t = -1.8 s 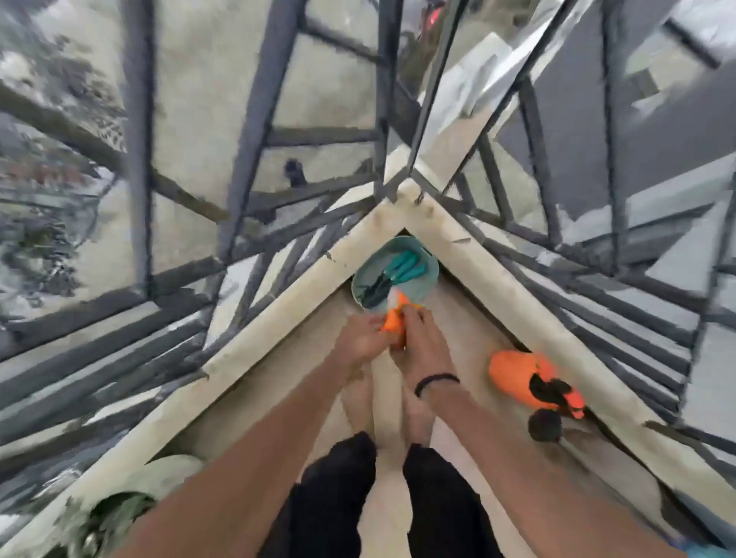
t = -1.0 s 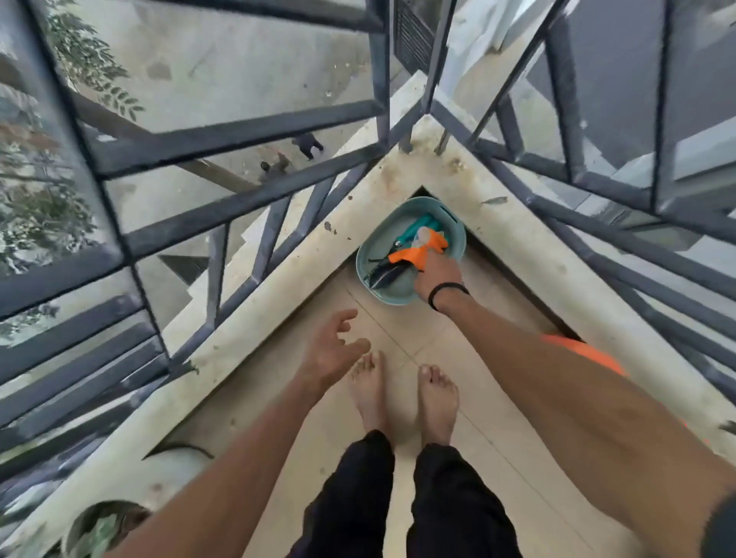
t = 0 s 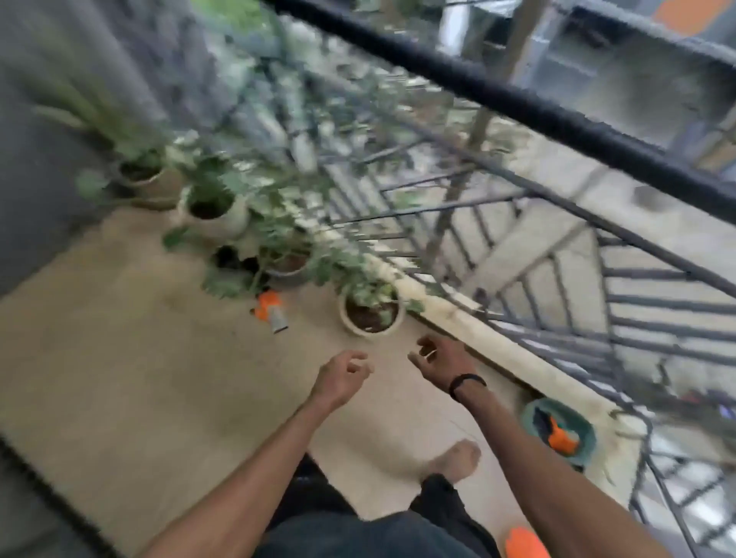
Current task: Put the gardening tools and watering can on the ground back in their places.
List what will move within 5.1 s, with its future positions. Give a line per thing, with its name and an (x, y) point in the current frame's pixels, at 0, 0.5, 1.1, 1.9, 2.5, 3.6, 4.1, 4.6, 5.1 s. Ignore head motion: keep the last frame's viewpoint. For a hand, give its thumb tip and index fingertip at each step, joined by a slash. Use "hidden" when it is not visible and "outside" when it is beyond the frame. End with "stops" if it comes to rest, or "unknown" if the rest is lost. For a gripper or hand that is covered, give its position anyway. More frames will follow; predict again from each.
orange and grey gardening glove: (270, 309) (270, 309) (251, 319) (225, 332) (241, 315) (497, 448) (575, 444) (551, 443) (559, 436)
left hand: (369, 373)/(366, 365) (179, 327)/(183, 325) (201, 315)/(205, 317) (158, 325)/(152, 306) (181, 281)/(185, 281) (526, 410)/(522, 416) (572, 435)/(575, 436) (504, 414)/(509, 414) (536, 404)/(539, 403)
right hand: (408, 358)/(417, 352) (192, 328)/(200, 329) unknown

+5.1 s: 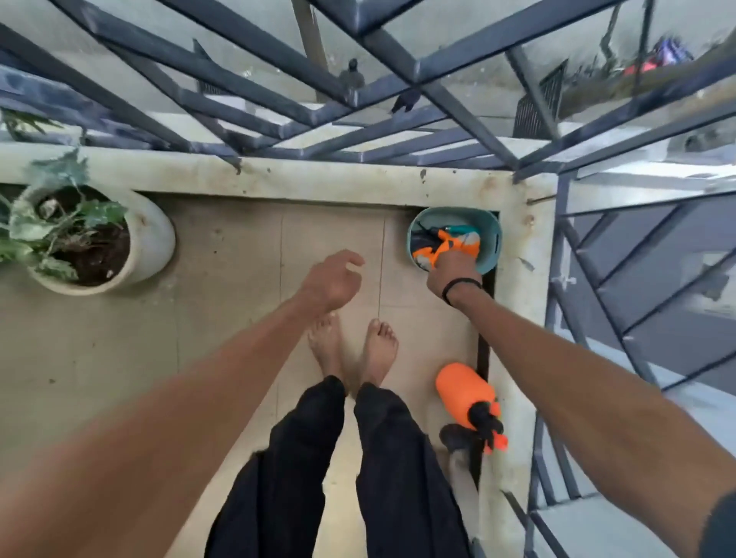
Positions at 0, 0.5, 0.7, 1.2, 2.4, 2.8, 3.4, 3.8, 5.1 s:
small black plastic pot: outside outside outside outside outside outside outside outside (41, 319)
left hand: (351, 277)/(363, 265) (150, 449)/(176, 400) outside outside outside outside outside outside outside/(46, 321)
right hand: (435, 274)/(440, 262) (301, 376)/(309, 354) (63, 499)/(84, 457) outside outside outside outside outside (90, 315)/(120, 314)

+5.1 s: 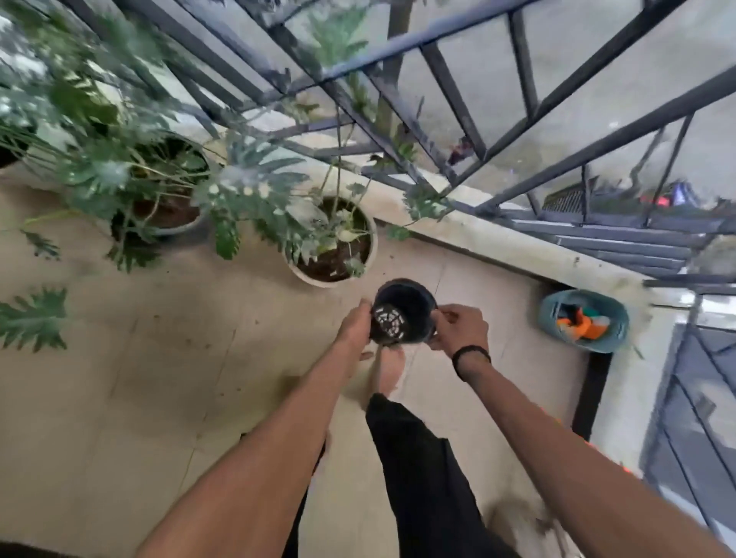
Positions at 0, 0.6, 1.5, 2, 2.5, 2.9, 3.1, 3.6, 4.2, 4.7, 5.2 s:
small black plastic pot: (403, 312) (398, 257) stops
small black plastic pot: (127, 228) (127, 228) (127, 228) (127, 228) (127, 228) (143, 247) (86, 268) outside (269, 414) (443, 325) (431, 271)
left hand: (366, 299)/(376, 311) (369, 296)/(370, 304) (149, 370)/(167, 375) outside outside outside/(7, 342) outside outside (230, 399)/(245, 408) (425, 319)/(425, 325) (407, 288)/(403, 292)
right hand: (431, 318)/(429, 320) (411, 273)/(413, 276) (202, 328)/(196, 340) outside (107, 288)/(112, 286) (128, 283)/(128, 279) (73, 273)/(67, 254) (10, 358)/(21, 339) (314, 419)/(311, 404) (459, 349)/(464, 344) (431, 290)/(442, 286)

